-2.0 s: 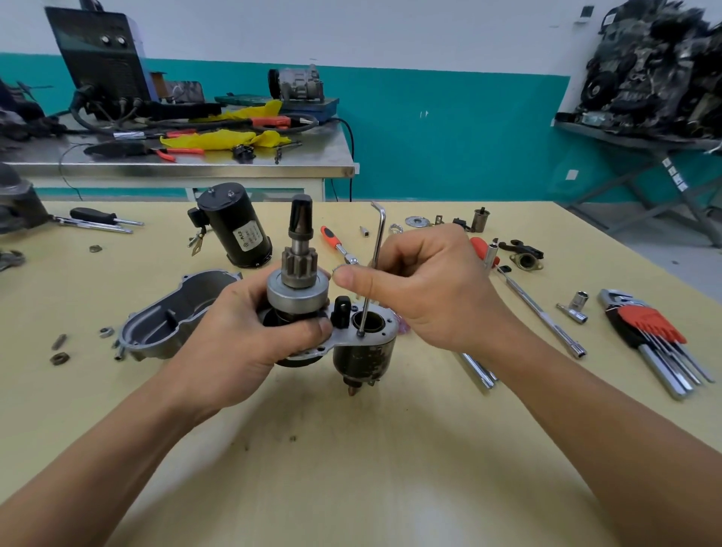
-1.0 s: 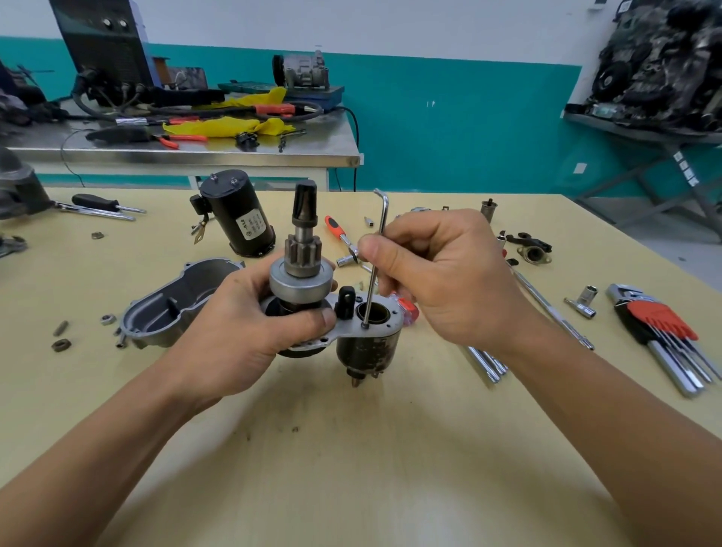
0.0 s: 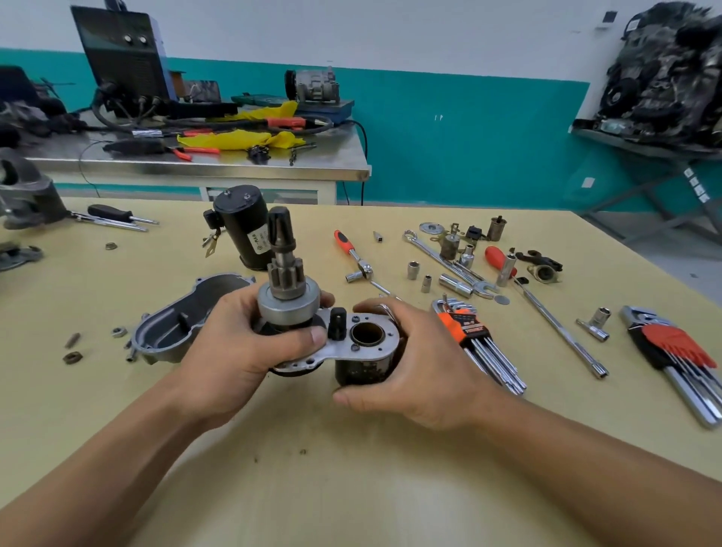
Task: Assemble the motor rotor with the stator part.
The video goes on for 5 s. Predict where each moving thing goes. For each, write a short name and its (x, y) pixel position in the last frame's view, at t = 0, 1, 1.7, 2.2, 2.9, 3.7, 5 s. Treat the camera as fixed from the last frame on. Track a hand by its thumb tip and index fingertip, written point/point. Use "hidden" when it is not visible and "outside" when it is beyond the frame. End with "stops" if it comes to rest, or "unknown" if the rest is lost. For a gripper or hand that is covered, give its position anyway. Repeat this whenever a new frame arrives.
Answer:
starter drive assembly with pinion and solenoid: (320, 332) (321, 334) (322, 331) (322, 331) (324, 332) (326, 336) (347, 337)
silver L-shaped hex key: (389, 314) (386, 311) (414, 264) (380, 288) (382, 261) (362, 309) hidden
left hand: (326, 344)/(329, 306) (325, 347)/(332, 311) (325, 344)/(332, 310) (326, 341)/(332, 309) (328, 343)/(325, 312) (326, 348)/(333, 314) (351, 344)/(348, 315)
right hand: (334, 401)/(349, 314) (333, 399)/(348, 341) (407, 228)/(395, 278) (368, 250)/(365, 299) (385, 215)/(366, 266) (362, 297)/(350, 301) (364, 305)/(390, 296)

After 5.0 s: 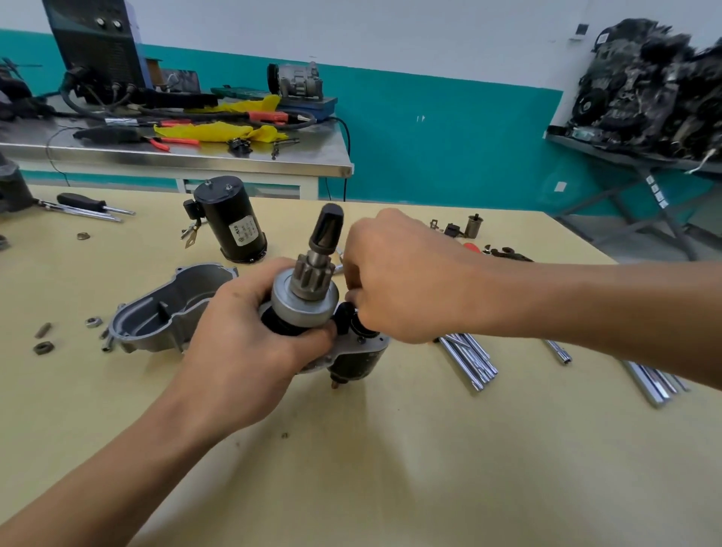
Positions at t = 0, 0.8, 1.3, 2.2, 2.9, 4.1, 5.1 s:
starter drive assembly with pinion and solenoid: (328, 323) (317, 322) (317, 321) (321, 317) (246, 273) (306, 331) (317, 359)
silver L-shaped hex key: hidden (355, 330) (353, 331) hidden (375, 329) (332, 318) (332, 318)
left hand: (332, 330)/(330, 300) (326, 327)/(321, 298) (323, 327)/(321, 296) (328, 312)/(319, 283) (252, 265)/(239, 248) (309, 310)/(305, 312) (297, 312)/(290, 340)
right hand: (345, 293)/(370, 283) (355, 319)/(350, 326) (359, 319)/(349, 322) (350, 307)/(365, 325) (350, 277)/(354, 297) (345, 304)/(354, 286) (351, 288)/(363, 270)

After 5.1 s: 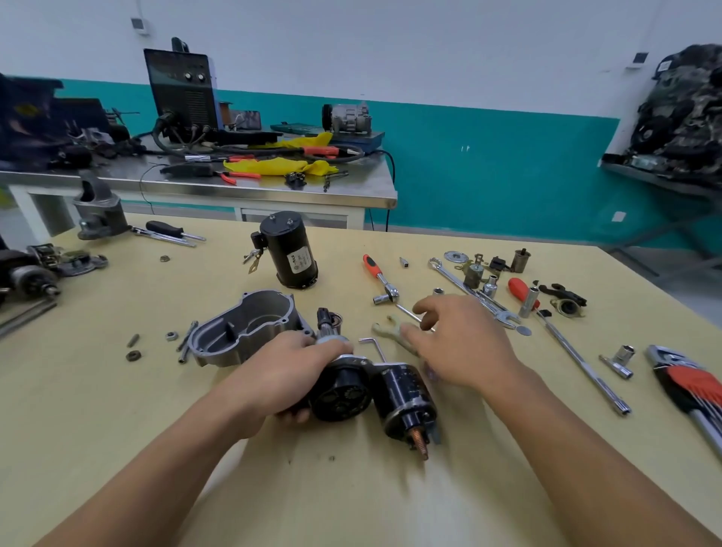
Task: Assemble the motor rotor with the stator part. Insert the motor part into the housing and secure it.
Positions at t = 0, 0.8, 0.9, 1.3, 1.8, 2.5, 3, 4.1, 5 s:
starter drive assembly with pinion and solenoid: (363, 386) (364, 379) (364, 379) (364, 379) (364, 379) (364, 379) (364, 379) (364, 379) (362, 369)
white plastic fork lever: (393, 333) (398, 330) (409, 312) (410, 307) (419, 284) (434, 301) (435, 313) (407, 284) (369, 311)
copper-colored solenoid plunger: hidden hidden hidden (362, 283) (402, 295) (397, 302) (397, 312) (393, 293) hidden
left hand: (348, 340)/(338, 366) (345, 328)/(329, 318) (338, 325)/(331, 310) (373, 299)/(376, 263) (406, 305)/(411, 265) (404, 305)/(411, 273) (400, 325)/(413, 298) (411, 311)/(402, 279) (356, 308)/(347, 294)
right hand: (397, 319)/(408, 302) (414, 326)/(411, 317) (418, 302)/(417, 289) (411, 288)/(431, 255) (421, 287)/(430, 243) (417, 309)/(426, 241) (416, 319)/(408, 262) (411, 286)/(413, 272) (358, 400)/(376, 382)

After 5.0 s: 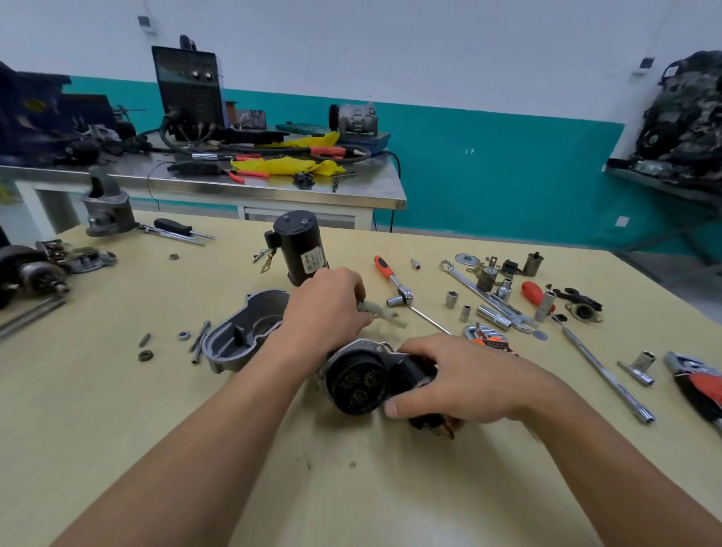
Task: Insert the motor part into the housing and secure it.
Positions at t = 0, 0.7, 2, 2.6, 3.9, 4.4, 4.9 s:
starter drive assembly with pinion and solenoid: (381, 372) (391, 337) (488, 227) (461, 247) (407, 295) (400, 297) (396, 316)
black cylindrical motor body with label: (301, 246) (301, 246) (381, 298) (375, 311) (366, 340) (359, 355) (358, 365)
left hand: (371, 309)/(362, 295) (358, 233)/(344, 241) (413, 334)/(389, 277) (406, 343)/(381, 296) (392, 365)/(391, 289) (388, 335)/(390, 292) (403, 353)/(393, 296)
right hand: (380, 405)/(395, 385) (401, 368)/(405, 336) (497, 252)/(551, 186) (470, 267)/(532, 188) (408, 295)/(401, 277) (397, 303)/(390, 289) (394, 328)/(386, 304)

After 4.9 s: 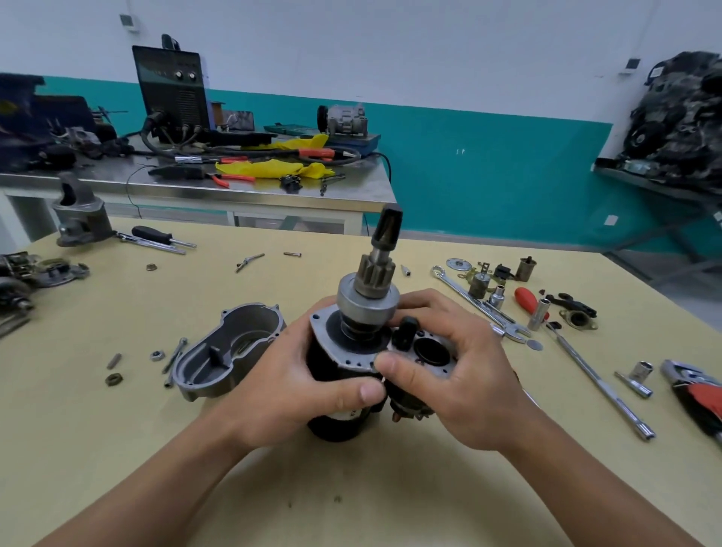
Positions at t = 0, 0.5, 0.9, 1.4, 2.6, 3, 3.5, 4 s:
starter drive assembly with pinion and solenoid: (381, 337) (341, 334) (320, 334) (322, 330) (344, 347) (370, 359) (378, 346) (381, 352)
black cylindrical motor body with label: (341, 391) (315, 400) (301, 400) (300, 400) (296, 404) (310, 413) (323, 407) (328, 410)
white plastic fork lever: hidden hidden hidden hidden hidden (477, 287) (448, 277) (441, 310)
copper-colored solenoid plunger: hidden hidden hidden hidden hidden (451, 308) (437, 322) (455, 361)
left hand: (389, 381)/(379, 312) (332, 352)/(339, 310) (305, 355)/(339, 314) (317, 334)/(336, 312) (321, 355)/(313, 291) (349, 369)/(320, 337) (352, 349)/(343, 310) (352, 350)/(349, 311)
right hand: (379, 352)/(371, 323) (459, 266)/(419, 287) (373, 330)/(373, 300) (340, 357)/(324, 307) (385, 312)/(370, 319) (448, 305)/(433, 294) (433, 308)/(417, 270) (468, 371)/(425, 322)

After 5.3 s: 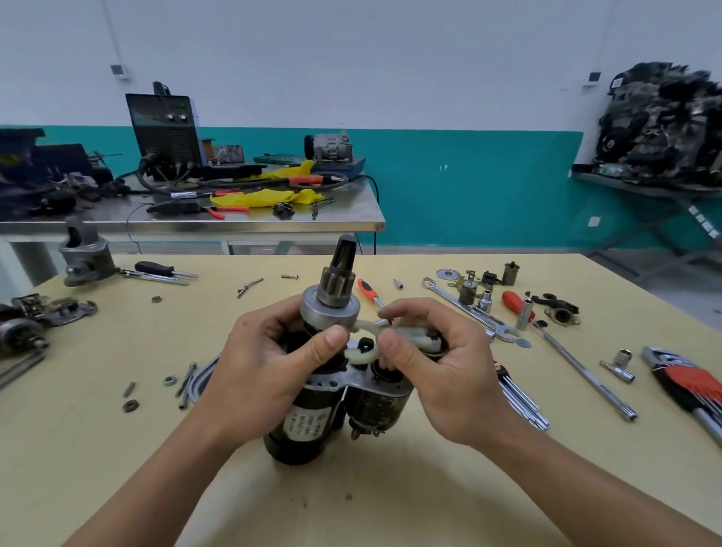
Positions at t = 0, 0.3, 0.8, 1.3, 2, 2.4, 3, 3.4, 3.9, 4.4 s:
starter drive assembly with pinion and solenoid: (344, 350) (336, 351) (299, 345) (303, 344) (299, 344) (303, 343) (306, 347) (309, 347) (313, 354) (318, 352)
black cylindrical motor body with label: (305, 417) (300, 418) (277, 415) (280, 414) (271, 418) (274, 421) (282, 424) stops
white plastic fork lever: (384, 338) (384, 322) (316, 312) (333, 318) (323, 320) stops
copper-colored solenoid plunger: (425, 345) (399, 332) (347, 341) (353, 336) (347, 339) (351, 340) (351, 344) stops
small metal pin: (129, 389) (129, 389) (129, 389) (129, 389) (129, 389) (129, 389) (129, 389) (179, 377) (295, 349) (317, 347)
left hand: (343, 326)/(356, 307) (326, 312)/(349, 293) (302, 321)/(308, 292) (306, 328)/(301, 302) (291, 335)/(287, 298) (303, 356)/(301, 313) (128, 368)/(125, 367) (133, 385)/(137, 384) (299, 348)/(306, 330) (311, 360)/(309, 356)
right hand: (377, 332)/(375, 318) (356, 301)/(353, 317) (342, 266)/(308, 236) (364, 307)/(327, 283) (338, 312)/(325, 271) (342, 309)/(323, 275) (345, 312)/(315, 302) stops

